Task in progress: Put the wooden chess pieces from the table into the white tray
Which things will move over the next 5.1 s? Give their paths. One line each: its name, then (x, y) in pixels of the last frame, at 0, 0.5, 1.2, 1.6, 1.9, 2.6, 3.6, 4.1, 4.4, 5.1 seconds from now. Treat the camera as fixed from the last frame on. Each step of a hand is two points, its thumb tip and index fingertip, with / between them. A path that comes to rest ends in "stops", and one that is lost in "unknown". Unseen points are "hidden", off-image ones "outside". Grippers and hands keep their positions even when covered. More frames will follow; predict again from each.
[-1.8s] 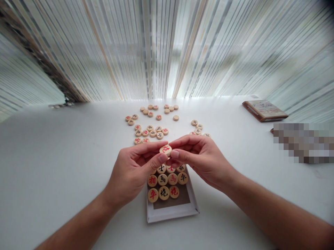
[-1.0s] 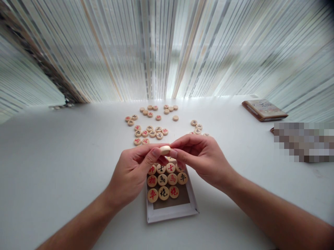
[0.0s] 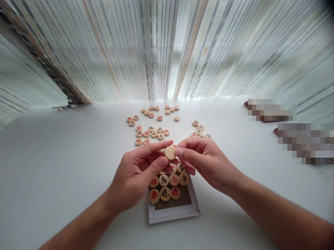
round wooden chess piece with red character: (170, 153) (170, 153) (173, 162) (173, 159) (173, 161) (171, 156) (167, 153) (169, 157) (168, 156) (183, 192)
left hand: (173, 159)/(176, 143) (176, 164)/(176, 146) (178, 167)/(184, 151) (176, 163)/(181, 152) (177, 165)/(184, 154) (175, 162)/(179, 147) (171, 162)/(171, 150) (176, 164)/(180, 154) (173, 163)/(182, 150) (157, 145)/(164, 146)
right hand: (169, 156)/(174, 162) (169, 154)/(174, 163) (166, 162)/(180, 168) (166, 170)/(177, 165) (165, 168)/(180, 166) (173, 160)/(175, 163) (168, 163)/(171, 153) (171, 165)/(158, 153) (168, 165)/(164, 154) (184, 193)/(181, 196)

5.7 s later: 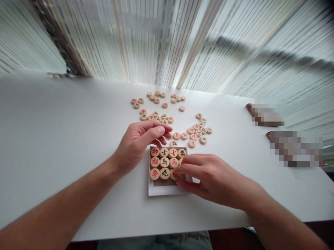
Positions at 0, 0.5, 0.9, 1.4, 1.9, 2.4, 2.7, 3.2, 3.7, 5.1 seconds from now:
left hand: (166, 128)/(173, 131) (167, 127)/(174, 131) (163, 127)/(169, 129) (140, 111)/(145, 120) (145, 116)/(150, 125) (147, 119)/(152, 127) (142, 115)/(147, 123) (144, 116)/(148, 123) (146, 118)/(151, 125) (148, 118)/(153, 127)
right hand: (179, 177)/(175, 180) (179, 176)/(176, 182) (183, 164)/(184, 166) (194, 119)/(195, 130) (198, 120)/(197, 129) (199, 118)/(197, 131) (207, 113)/(194, 126) (200, 116)/(192, 131) (201, 116)/(192, 130) (203, 142)/(205, 141)

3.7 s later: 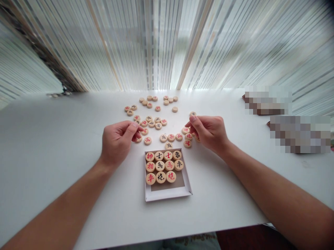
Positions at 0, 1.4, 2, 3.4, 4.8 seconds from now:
round wooden chess piece with black character: (198, 139) (198, 136) (171, 151) (167, 146) (169, 145)
left hand: (137, 125)/(143, 131) (139, 125)/(145, 133) (163, 143)/(166, 148) (168, 146)/(171, 148) (173, 159)/(169, 144)
right hand: (190, 116)/(186, 130) (198, 141)/(201, 139) (170, 159)/(171, 152) (166, 151)/(164, 140) (169, 147)/(160, 144)

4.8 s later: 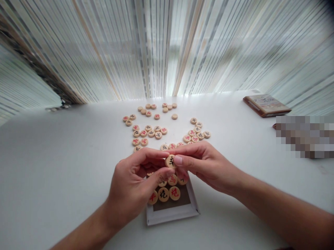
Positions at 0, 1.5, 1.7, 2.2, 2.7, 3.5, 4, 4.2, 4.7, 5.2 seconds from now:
round wooden chess piece with black character: (171, 162) (174, 167) (173, 164) (171, 159) (171, 157) stops
left hand: (176, 176)/(171, 159) (174, 176)/(178, 166) (173, 172)/(175, 161) (166, 163)/(169, 158) (167, 164)/(168, 156) (172, 164)/(171, 151) (168, 161)/(173, 148) (170, 163)/(174, 147) (167, 156)/(175, 147) (168, 161)/(175, 145)
right hand: (171, 165)/(161, 160) (172, 170)/(165, 167) (170, 166)/(160, 161) (171, 163)/(167, 160) (169, 164)/(165, 155) (172, 160)/(164, 157) (173, 166)/(169, 153) (171, 167)/(170, 153) (171, 168)/(169, 154) (168, 166)/(173, 163)

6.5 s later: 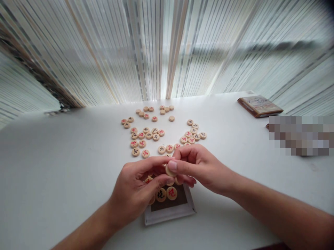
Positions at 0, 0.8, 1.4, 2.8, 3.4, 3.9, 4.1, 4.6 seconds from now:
round wooden chess piece with black character: (171, 169) (171, 169) (170, 169) (168, 166) (165, 161) (169, 168) (169, 168) (183, 193)
left hand: (175, 176)/(183, 159) (173, 175)/(177, 162) (174, 175)/(177, 161) (168, 177)/(169, 159) (177, 177)/(174, 157) (175, 175)/(179, 163) (173, 172)/(179, 163) (154, 151)/(160, 151)
right hand: (164, 172)/(177, 175) (168, 183)/(177, 172) (173, 172)/(176, 174) (174, 165)/(178, 173) (174, 167)/(160, 162) (169, 178)/(167, 168) (169, 178)/(167, 170) (188, 198)/(185, 198)

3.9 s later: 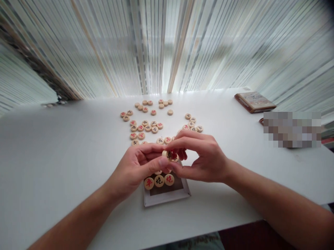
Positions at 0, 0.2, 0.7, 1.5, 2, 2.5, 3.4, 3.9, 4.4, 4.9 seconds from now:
round wooden chess piece with black character: (167, 155) (167, 155) (180, 177) (181, 183) (180, 179) (178, 177) stops
left hand: (172, 160)/(177, 150) (171, 157)/(176, 150) (153, 139)/(159, 140) (155, 142)/(159, 144) (155, 142)/(160, 144) (151, 141)/(155, 143) (145, 134)/(149, 137) (146, 136)/(149, 138) (148, 136)/(151, 139) (149, 138)/(152, 140)
right hand: (167, 163)/(166, 154) (167, 163)/(165, 156) (183, 182)/(181, 181) (184, 185)/(192, 191) (184, 183)/(189, 190) (182, 154)/(189, 163) (205, 117)/(202, 120) (201, 123)/(197, 122) (194, 118)/(190, 116) (191, 119)/(196, 117)

